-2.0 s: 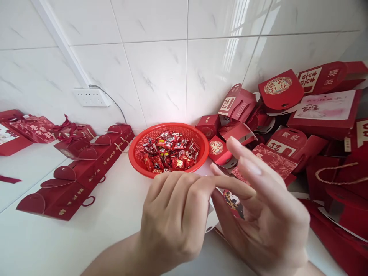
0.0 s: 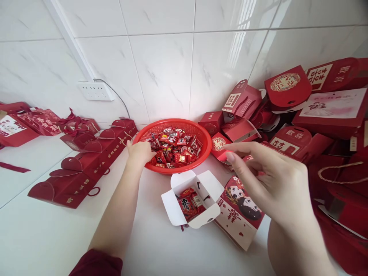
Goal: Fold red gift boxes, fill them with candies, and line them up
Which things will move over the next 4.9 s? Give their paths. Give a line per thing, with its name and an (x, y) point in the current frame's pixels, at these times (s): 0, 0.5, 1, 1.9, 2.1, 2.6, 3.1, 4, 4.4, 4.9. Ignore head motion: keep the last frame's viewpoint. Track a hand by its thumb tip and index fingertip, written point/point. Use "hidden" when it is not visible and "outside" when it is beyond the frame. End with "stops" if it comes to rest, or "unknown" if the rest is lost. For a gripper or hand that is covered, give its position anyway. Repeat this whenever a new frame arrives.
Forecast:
red gift box with rope handles: (191, 202) (191, 202) (191, 202) (191, 202) (191, 202) (191, 202) (191, 202) (192, 215) (188, 212) (190, 217)
left hand: (156, 152)/(151, 153) (146, 137)/(147, 124) (172, 156)/(177, 153) (180, 145)/(175, 145) (187, 145)/(179, 147) (182, 151)/(179, 148) (163, 169)/(163, 173) (183, 225)/(187, 215) (180, 216)/(174, 186) (186, 238)/(190, 202)
right hand: (232, 156)/(227, 152) (229, 158)/(224, 158) (234, 156)/(229, 156) (229, 159)/(225, 164) (217, 159)/(213, 162) (215, 160)/(211, 162) (221, 165)/(217, 164) (208, 216)/(202, 202) (204, 229)/(196, 216) (204, 231)/(198, 216)

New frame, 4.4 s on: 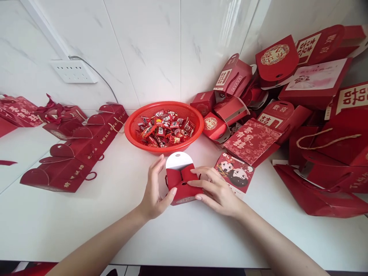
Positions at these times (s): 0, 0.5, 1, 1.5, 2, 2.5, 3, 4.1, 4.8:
red gift box with rope handles: (182, 182) (183, 186) (183, 184) (135, 198) (67, 218) (36, 230) (23, 216) (57, 197) (57, 197)
left hand: (174, 187)/(167, 162) (181, 203)/(183, 174) (181, 202)/(188, 178) (130, 212)/(145, 192) (38, 240)/(73, 202) (39, 225)/(36, 209) (42, 207)/(26, 198) (78, 188)/(77, 167) unknown
right hand: (196, 195)/(189, 185) (196, 196)/(190, 185) (193, 197)/(185, 174) (199, 201)/(190, 186) (198, 202)/(188, 189) (199, 201)/(189, 189) (199, 200)/(189, 187) (199, 194)/(189, 183) (218, 199)/(207, 194)

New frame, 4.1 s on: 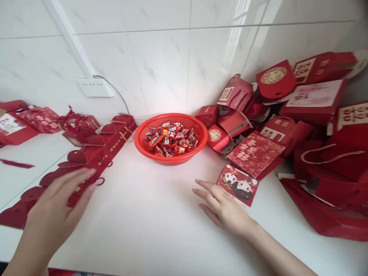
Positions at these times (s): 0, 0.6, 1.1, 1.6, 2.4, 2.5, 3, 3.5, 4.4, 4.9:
red gift box with rope handles and gold emblem: (342, 157) (342, 157) (342, 157) (342, 157) (355, 150) (357, 148) outside (337, 157) (159, 211) (175, 183)
gift box with cartoon couple print: (236, 186) (236, 186) (236, 186) (236, 186) (236, 186) (236, 186) (223, 163) (232, 165) (216, 169) (216, 169)
right hand: (204, 204)/(195, 192) (223, 209)/(212, 204) unknown

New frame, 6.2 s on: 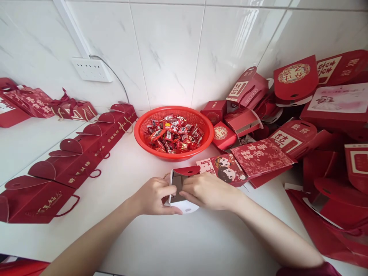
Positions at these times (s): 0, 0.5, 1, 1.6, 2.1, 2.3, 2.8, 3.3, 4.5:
red gift box with rope handles and gold emblem: (183, 189) (184, 187) (182, 187) (183, 192) (183, 184) (184, 183) (190, 190) (192, 185) (188, 184)
red candy packet with white label: hidden hidden hidden hidden hidden hidden hidden (185, 137) (185, 192)
left hand: (182, 214)/(167, 200) (178, 207)/(167, 196) (176, 206)/(165, 194) (175, 210)/(164, 200) (177, 202)/(166, 191) (178, 206)/(168, 193) (175, 211)/(177, 187) (183, 205)/(178, 194) (182, 202)/(177, 192)
right hand: (182, 193)/(188, 198) (200, 178)/(210, 186) (193, 178)/(202, 189) (184, 176)/(182, 177) (185, 158)/(192, 166) (173, 133)/(172, 136) (168, 137)/(164, 134) (185, 142)/(183, 141) (194, 186)/(193, 191)

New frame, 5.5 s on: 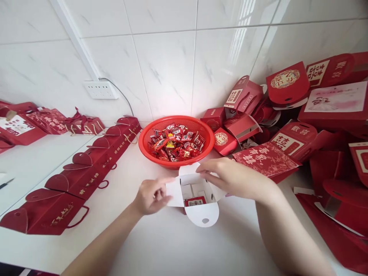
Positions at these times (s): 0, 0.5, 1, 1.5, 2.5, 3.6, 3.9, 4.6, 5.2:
red and white wrapped candy: hidden hidden hidden hidden hidden (189, 140) (190, 141) (193, 156) (196, 149)
orange-red candy packet: (162, 144) (163, 142) (163, 123) hidden hidden hidden hidden hidden hidden
left hand: (171, 195)/(174, 182) (170, 153)/(164, 138) (172, 125)/(168, 125) (173, 156)/(172, 148) (180, 152)/(177, 149) (187, 132)/(192, 144) (192, 144)/(190, 143) (195, 153)/(192, 155) (195, 144)/(190, 142)
right hand: (203, 174)/(201, 180) (234, 155)/(230, 160) (236, 150)/(230, 154) (231, 153)/(226, 158) (227, 153)/(224, 157) (205, 146)/(194, 140) (201, 145)/(200, 131) (196, 157)/(193, 136) (199, 153)/(195, 139)

